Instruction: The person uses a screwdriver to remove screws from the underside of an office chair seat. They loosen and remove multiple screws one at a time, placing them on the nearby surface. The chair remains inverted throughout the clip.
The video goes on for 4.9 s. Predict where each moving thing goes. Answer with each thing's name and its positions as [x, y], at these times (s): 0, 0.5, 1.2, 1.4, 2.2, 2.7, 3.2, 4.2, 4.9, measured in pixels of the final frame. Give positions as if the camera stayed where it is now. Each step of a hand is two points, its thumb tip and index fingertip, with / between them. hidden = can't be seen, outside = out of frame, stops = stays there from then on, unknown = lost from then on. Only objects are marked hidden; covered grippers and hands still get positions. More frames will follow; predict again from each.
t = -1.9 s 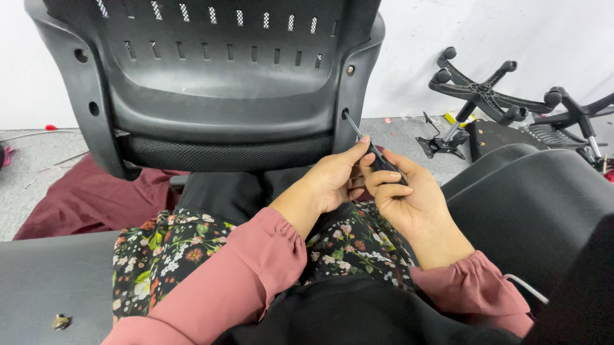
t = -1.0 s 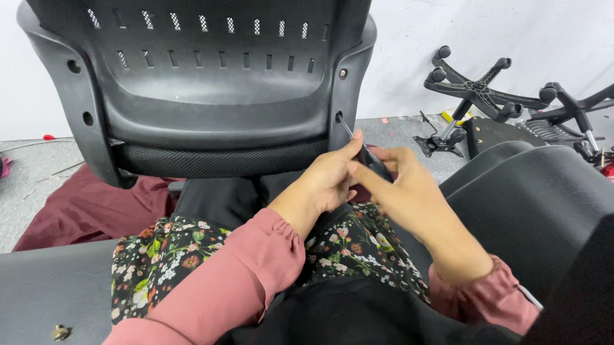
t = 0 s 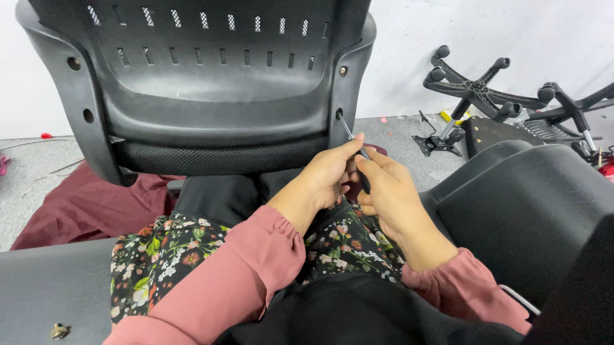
black-handled screwdriver: [361, 153] [352, 162] [371, 133] [372, 118] [353, 134] [365, 124] [360, 135] [363, 131] [370, 119]
black office chair: [206, 81] [206, 81] [206, 81] [210, 87] [203, 90] [206, 92] [220, 87] [211, 81] [212, 83]
left hand: [361, 135]/[364, 158] [341, 145]/[351, 162] [129, 78]/[60, 70] [123, 100]/[52, 127] [102, 106]/[82, 121] [108, 128]/[90, 153] [116, 117]/[99, 133] [300, 162]/[282, 103] [295, 151]/[280, 109]
right hand: [360, 160]/[354, 155] [350, 180]/[346, 185] [364, 144]/[364, 161] [357, 129]/[357, 142] [335, 140]/[342, 155] [346, 131]/[350, 144] [343, 141]/[343, 150] [362, 149]/[364, 135] [374, 130]/[376, 115]

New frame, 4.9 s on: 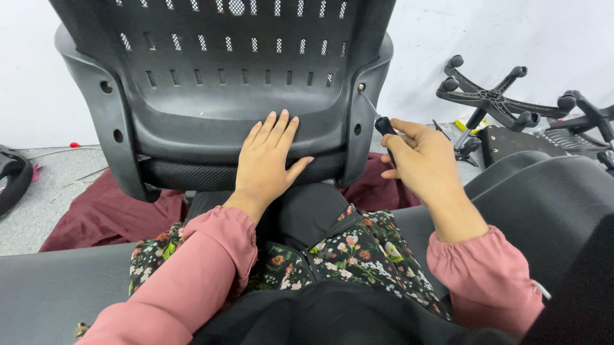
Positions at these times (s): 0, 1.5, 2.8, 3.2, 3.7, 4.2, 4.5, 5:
black-handled screwdriver: [384, 127] [385, 133] [385, 124] [385, 123] [394, 122] [398, 128] [399, 120] [398, 115]
brass screw: [362, 87] [362, 87] [364, 87] [364, 86] [374, 83] [377, 86] [385, 83] [383, 83]
left hand: [309, 158]/[294, 118] [322, 149]/[313, 104] [324, 154]/[305, 111] [324, 153]/[305, 110] [337, 138]/[319, 117] [390, 104]/[396, 127] [391, 93]/[394, 122] [404, 103]/[405, 124]
right hand: [388, 138]/[390, 123] [397, 142]/[392, 129] [394, 134]/[392, 122] [396, 130]/[394, 121] [411, 136]/[398, 125] [432, 115]/[412, 123] [410, 139]/[425, 122] [420, 126]/[414, 134]

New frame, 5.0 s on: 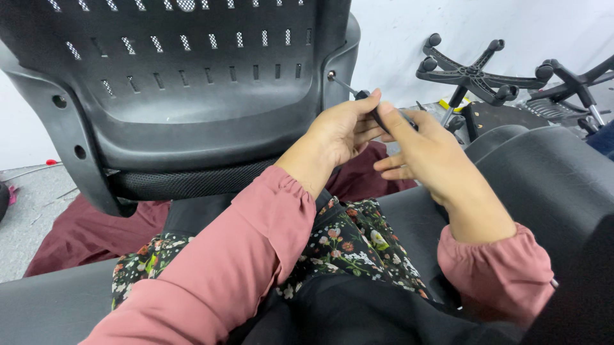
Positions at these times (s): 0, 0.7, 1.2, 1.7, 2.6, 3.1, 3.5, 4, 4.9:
black-handled screwdriver: [372, 104] [368, 118] [353, 127] [355, 126] [365, 113] [365, 111] [364, 114] [355, 113] [365, 107]
left hand: [378, 91]/[382, 112] [371, 96]/[374, 117] [357, 104]/[359, 130] [363, 102]/[364, 120] [351, 102]/[365, 108] [353, 98]/[365, 113] [362, 105]/[368, 122] [301, 154]/[278, 94] [264, 68]/[265, 47]
right hand: [392, 114]/[390, 122] [389, 118]/[375, 144] [359, 145]/[359, 147] [354, 139]/[374, 132] [389, 116]/[384, 123] [381, 113]/[366, 127] [375, 119]/[384, 116] [357, 135]/[366, 111] [368, 122]/[374, 106]

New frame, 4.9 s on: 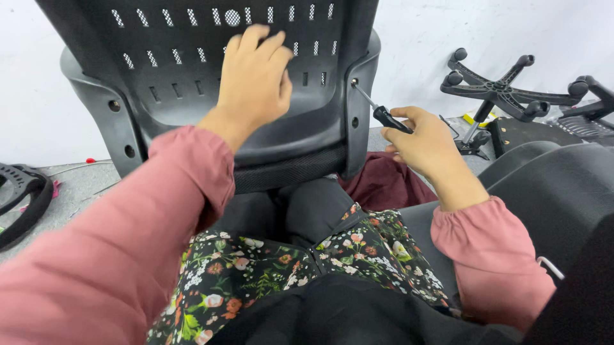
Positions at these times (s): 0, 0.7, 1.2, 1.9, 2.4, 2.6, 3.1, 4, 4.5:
black-handled screwdriver: [383, 115] [383, 112] [371, 114] [371, 114] [381, 114] [380, 110] [375, 113] [359, 126] [371, 110]
black office chair: [226, 101] [217, 84] [210, 77] [214, 73] [211, 79] [214, 73] [214, 77] [219, 77] [212, 77]
left hand: [286, 78]/[288, 59] [344, 38]/[366, 14] [343, 30]/[349, 15] [341, 39]/[359, 9] [345, 38]/[352, 14] [324, 64]/[356, 6] [323, 76]/[354, 17] [326, 73]/[360, 18] [331, 68]/[359, 22]
right hand: [385, 130]/[391, 114] [389, 127]/[386, 109] [386, 121]/[376, 113] [371, 129]/[378, 106] [391, 110]/[379, 117] [407, 110]/[383, 119] [377, 121]/[380, 102] [351, 142]/[375, 120] [401, 105]/[376, 119]

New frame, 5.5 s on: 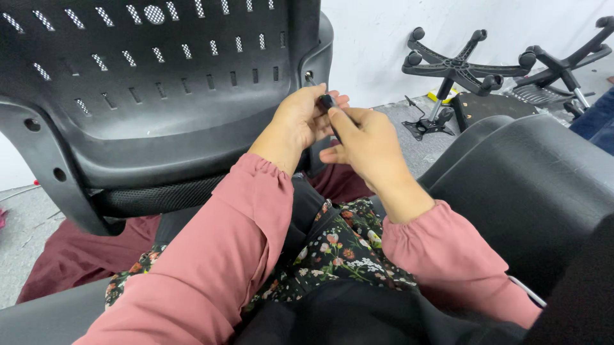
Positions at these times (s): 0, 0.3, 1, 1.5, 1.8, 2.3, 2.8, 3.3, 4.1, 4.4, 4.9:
right hand: [337, 112]/[331, 116] [338, 97]/[326, 121] [323, 137]/[341, 115] [341, 119]/[343, 127] [353, 106]/[344, 116] [325, 134]/[341, 124] [335, 134]/[350, 128] [353, 106]/[336, 120] [334, 130]/[347, 129] [337, 122]/[340, 120] [348, 119]/[360, 115]

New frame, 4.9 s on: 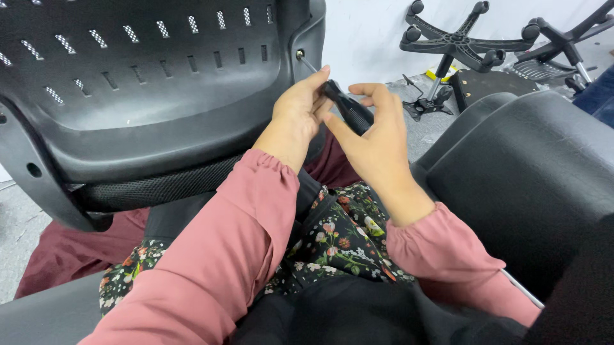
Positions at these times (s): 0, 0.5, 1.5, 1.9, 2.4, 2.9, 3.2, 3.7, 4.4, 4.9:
black-handled screwdriver: [335, 94] [329, 104] [326, 105] [328, 103] [337, 102] [334, 108] [333, 105] [327, 104] [321, 108] [326, 104]
left hand: [326, 71]/[327, 78] [312, 64]/[322, 78] [274, 81]/[284, 81] [294, 73]/[301, 87] [324, 86]/[323, 84] [332, 80]/[334, 93] [326, 87]/[332, 95] [330, 76]/[328, 99] [326, 76]/[328, 92] [317, 81]/[335, 89]
right hand: [345, 105]/[357, 101] [337, 125]/[344, 118] [346, 112]/[328, 130] [353, 115]/[336, 128] [367, 105]/[352, 112] [342, 127]/[348, 121] [367, 109]/[343, 122] [345, 114]/[334, 115] [328, 124]/[328, 121] [349, 115]/[328, 123]

